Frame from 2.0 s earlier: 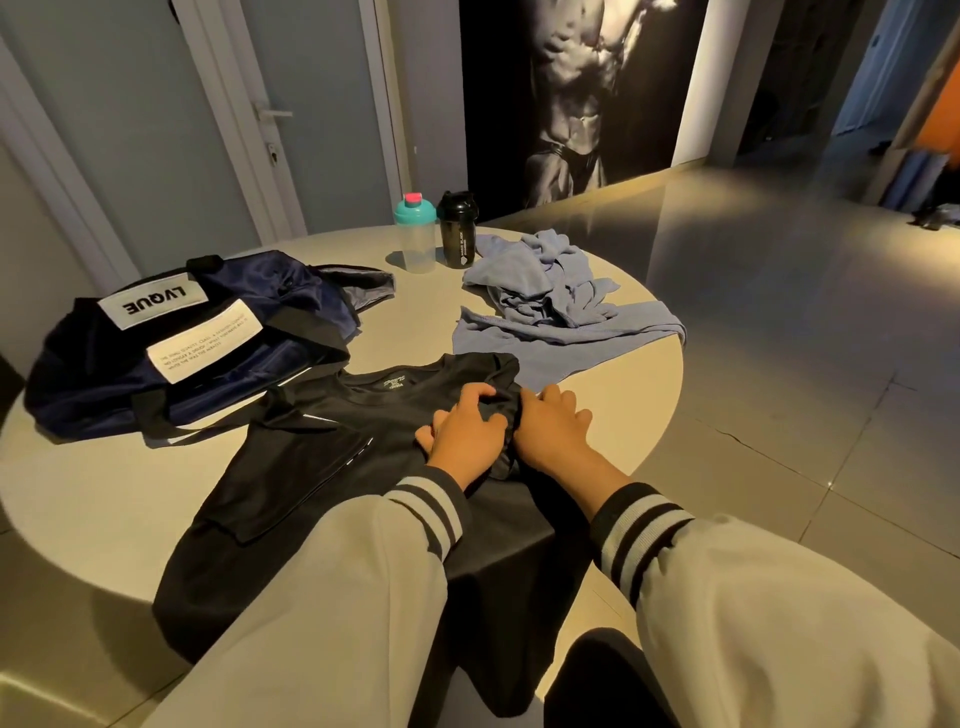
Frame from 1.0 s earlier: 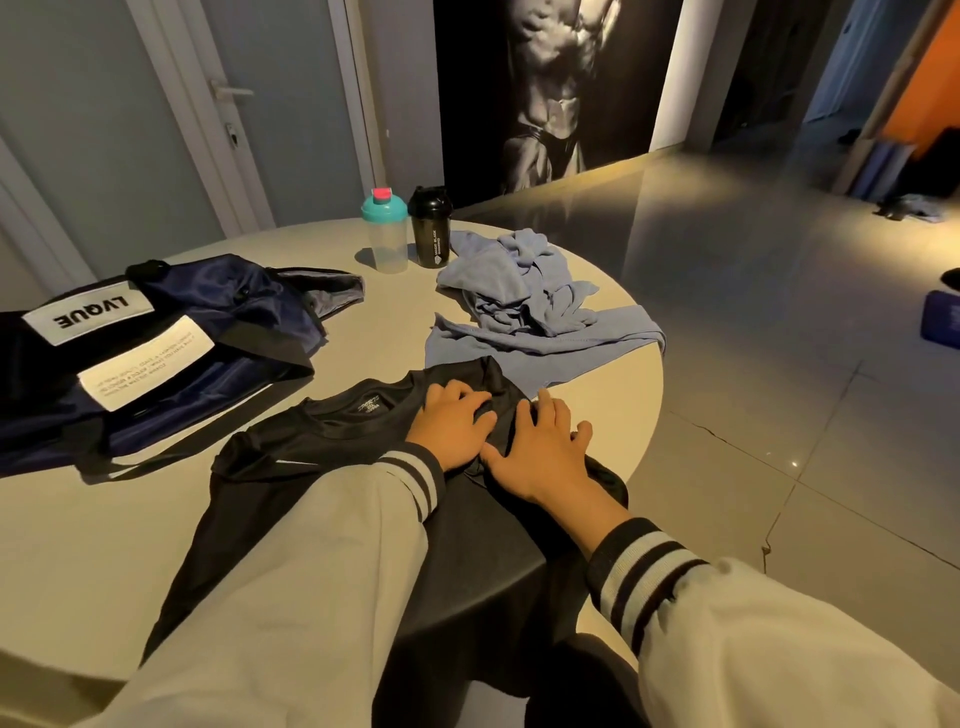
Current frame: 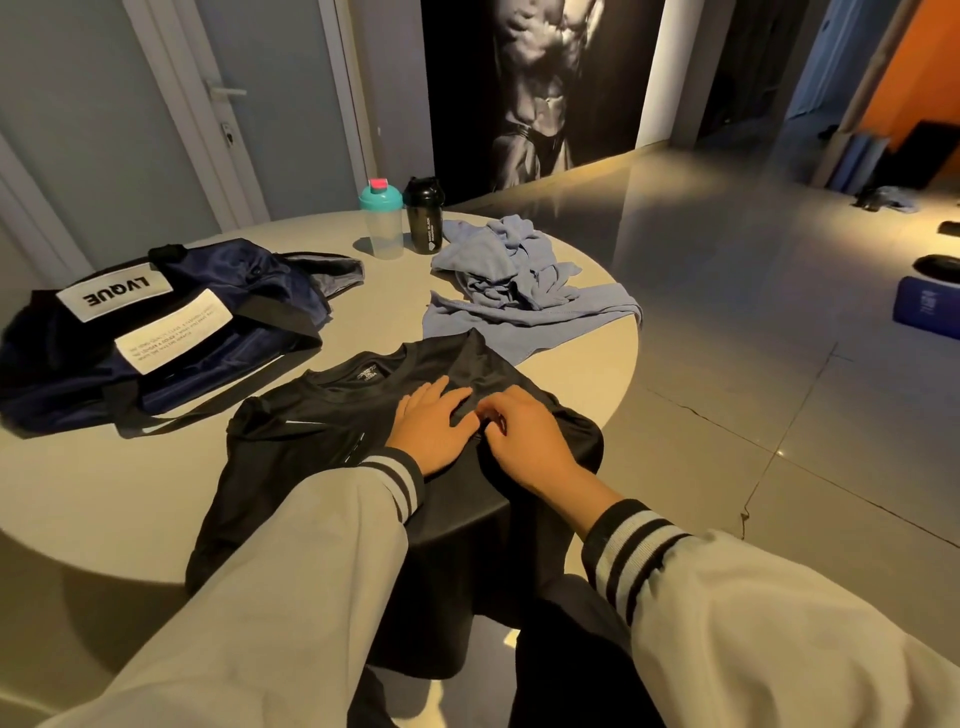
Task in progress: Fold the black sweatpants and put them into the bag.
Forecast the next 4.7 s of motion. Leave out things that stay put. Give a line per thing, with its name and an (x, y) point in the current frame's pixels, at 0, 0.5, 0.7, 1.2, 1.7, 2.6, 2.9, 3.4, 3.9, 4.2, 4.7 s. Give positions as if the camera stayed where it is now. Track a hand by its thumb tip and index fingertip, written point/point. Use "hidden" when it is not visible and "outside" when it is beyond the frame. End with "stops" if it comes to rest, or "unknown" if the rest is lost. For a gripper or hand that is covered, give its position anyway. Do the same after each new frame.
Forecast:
black sports T-shirt: (427, 495) (398, 491) (393, 491) (390, 482) (399, 486) (409, 469) (411, 438) (429, 439) (414, 419) (409, 426) (369, 265)
left hand: (476, 414)/(467, 386) (317, 412)/(329, 388) (308, 416)/(306, 396) (318, 394)/(322, 374) (314, 394)/(315, 388) (324, 360)/(351, 350) (339, 328)/(364, 323) (375, 355)/(384, 342) (367, 327)/(380, 311) (365, 337)/(375, 319) (330, 169)/(335, 124)
right hand: (490, 421)/(479, 412) (441, 394)/(433, 393) (417, 391)/(406, 378) (389, 376)/(387, 359) (428, 356)/(424, 343) (453, 343)/(446, 314) (444, 320)/(445, 301) (450, 327)/(449, 313) (423, 304)/(421, 272) (416, 323)/(401, 321) (363, 154)/(347, 132)

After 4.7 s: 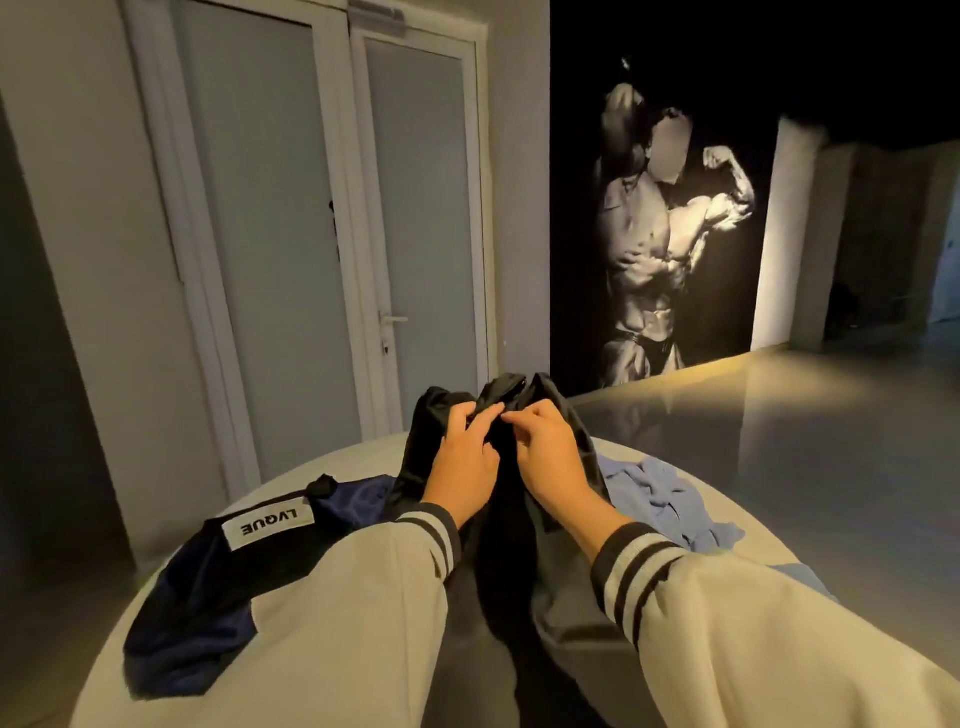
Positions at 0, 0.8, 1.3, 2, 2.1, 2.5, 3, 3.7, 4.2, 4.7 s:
black sports T-shirt: (513, 548) (519, 720) outside outside outside outside outside outside outside outside
left hand: (487, 443)/(496, 403) outside outside outside/(593, 703) outside/(625, 708) outside outside outside outside outside
right hand: (521, 432)/(507, 411) outside outside outside outside outside outside outside outside outside

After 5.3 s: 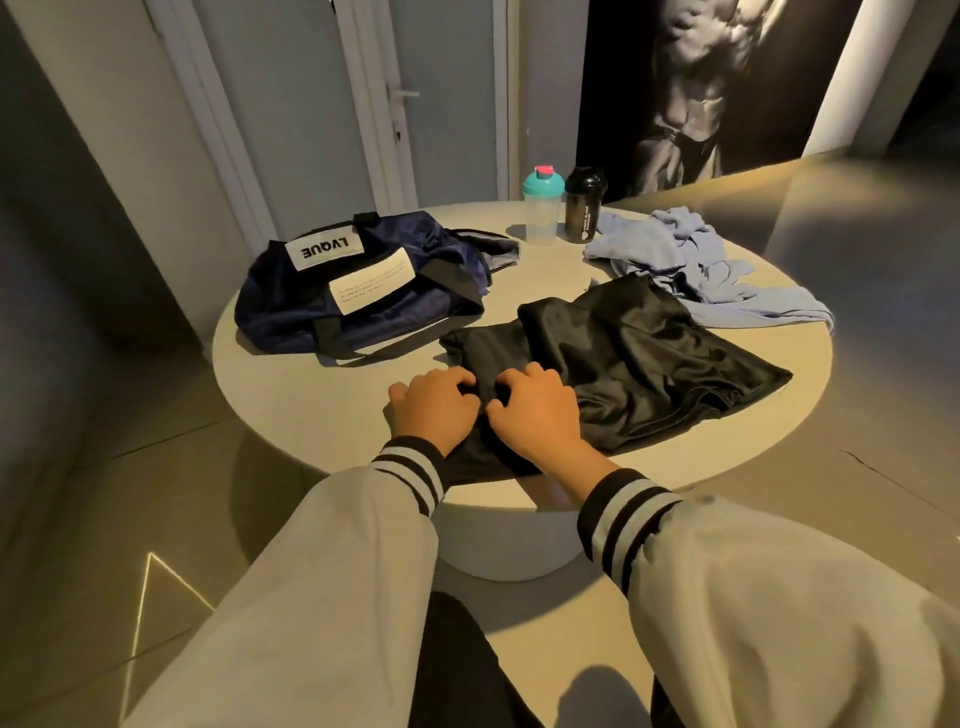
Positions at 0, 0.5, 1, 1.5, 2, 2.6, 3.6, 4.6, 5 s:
black sports T-shirt: (600, 375) (598, 374) (595, 377) (588, 377) (585, 379) (578, 371) (565, 375) (555, 373) (558, 373)
left hand: (465, 391)/(469, 378) (462, 374)/(434, 345) (435, 367)/(424, 354) (434, 373)/(421, 352) (456, 383)/(453, 361) (431, 389)/(444, 375) (464, 441)/(474, 429) (558, 426)/(558, 405) (571, 419)/(582, 407)
right hand: (494, 397)/(503, 385) (480, 394)/(499, 367) (501, 398)/(492, 382) (487, 385)/(475, 376) (491, 394)/(477, 383) (516, 409)/(515, 400) (525, 439)/(510, 425) (571, 420)/(565, 401) (616, 427)/(612, 417)

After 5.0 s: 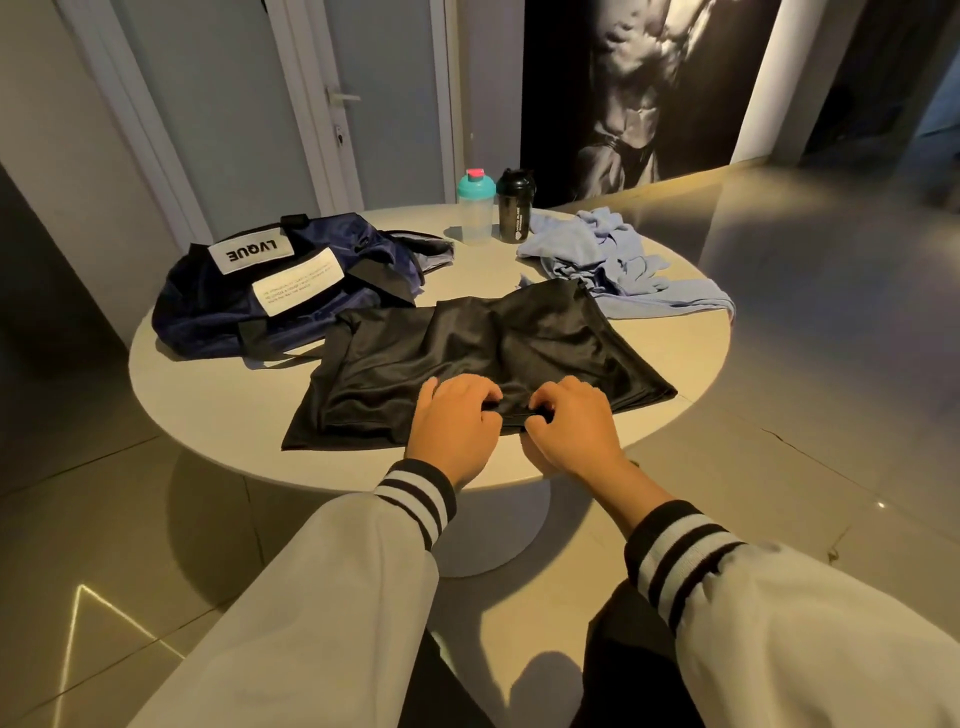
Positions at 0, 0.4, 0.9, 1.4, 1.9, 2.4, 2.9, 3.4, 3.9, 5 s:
black sports T-shirt: (477, 365) (477, 364) (475, 365) (480, 371) (487, 387) (484, 391) (473, 392) (469, 387) (460, 377) (454, 377)
left hand: (490, 407)/(501, 396) (503, 409)/(507, 399) (497, 404)/(507, 402) (511, 430)/(519, 416) (418, 336)/(419, 313) (407, 345)/(388, 328) (385, 345)/(365, 332) (391, 359)/(389, 336) (463, 379)/(454, 358) (373, 434)/(368, 430)
right hand: (532, 413)/(530, 404) (534, 405)/(530, 391) (544, 400)/(526, 389) (525, 406)/(520, 403) (475, 334)/(475, 316) (452, 345)/(468, 330) (428, 348)/(443, 332) (437, 348)/(439, 335) (506, 370)/(509, 352) (442, 418)/(448, 410)

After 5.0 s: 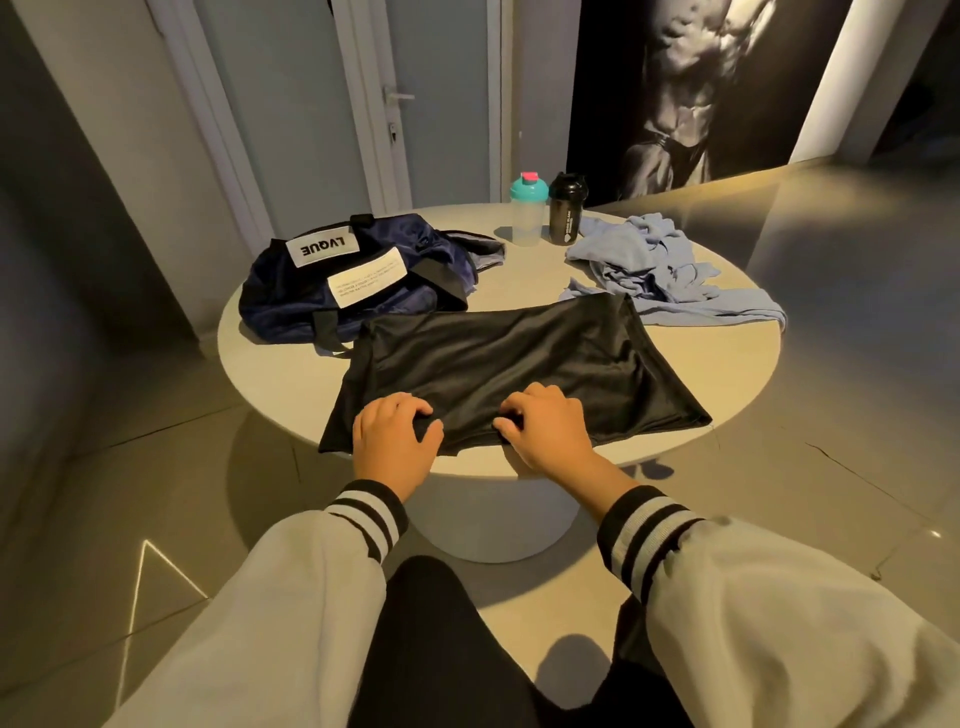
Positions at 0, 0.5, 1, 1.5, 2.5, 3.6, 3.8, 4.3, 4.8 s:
left hand: (435, 420)/(429, 416) (421, 391)/(423, 402) (454, 433)/(449, 419) (453, 428)/(442, 429) (617, 424)/(615, 407) (613, 361)/(612, 375) (630, 394)/(627, 401) (589, 365)/(583, 346) (567, 336)/(559, 320)
right hand: (497, 410)/(502, 403) (502, 403)/(502, 400) (486, 416)/(487, 407) (492, 420)/(494, 428) (621, 386)/(609, 376) (642, 371)/(648, 367) (662, 399)/(652, 377) (608, 356)/(601, 337) (577, 323)/(571, 307)

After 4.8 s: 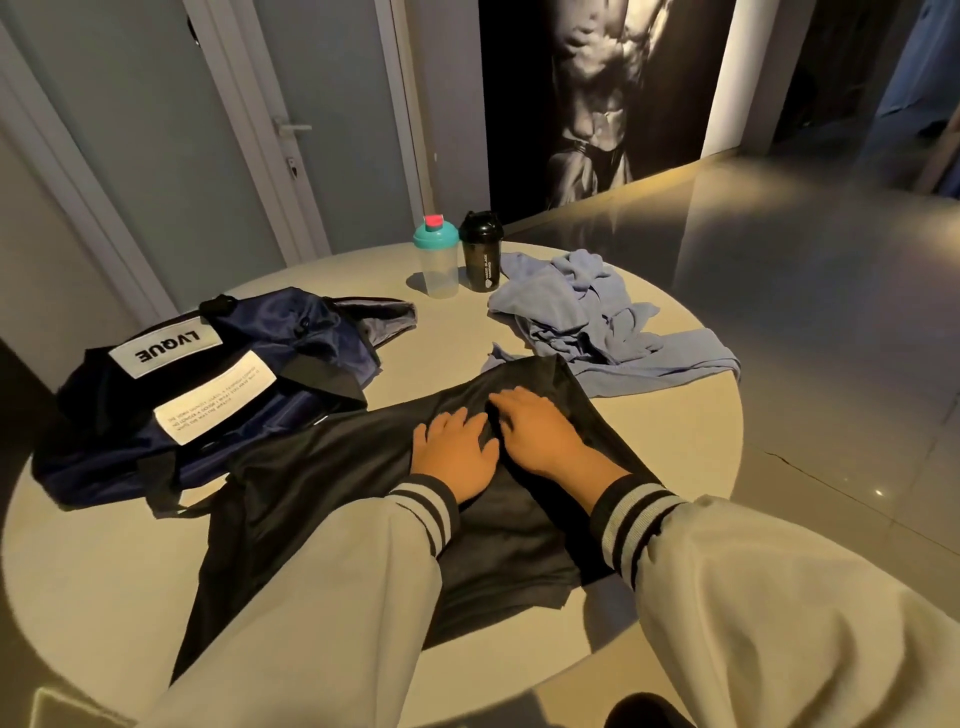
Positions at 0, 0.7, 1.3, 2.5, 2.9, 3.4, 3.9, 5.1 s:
black sports T-shirt: (427, 503) (435, 507) (458, 495) (479, 514) (479, 515) (484, 517) (492, 510) (460, 515)
left hand: (491, 436)/(482, 409) (478, 423)/(471, 398) (416, 435)/(406, 409) (302, 478)/(304, 443) (305, 469)/(292, 438) (305, 478)/(290, 448) (321, 486)/(325, 455) (554, 410)/(556, 377)
right hand: (503, 417)/(494, 391) (489, 400)/(487, 383) (424, 424)/(418, 411) (334, 472)/(347, 441) (315, 480)/(348, 445) (308, 497)/(334, 452) (363, 475)/(371, 455) (567, 383)/(569, 354)

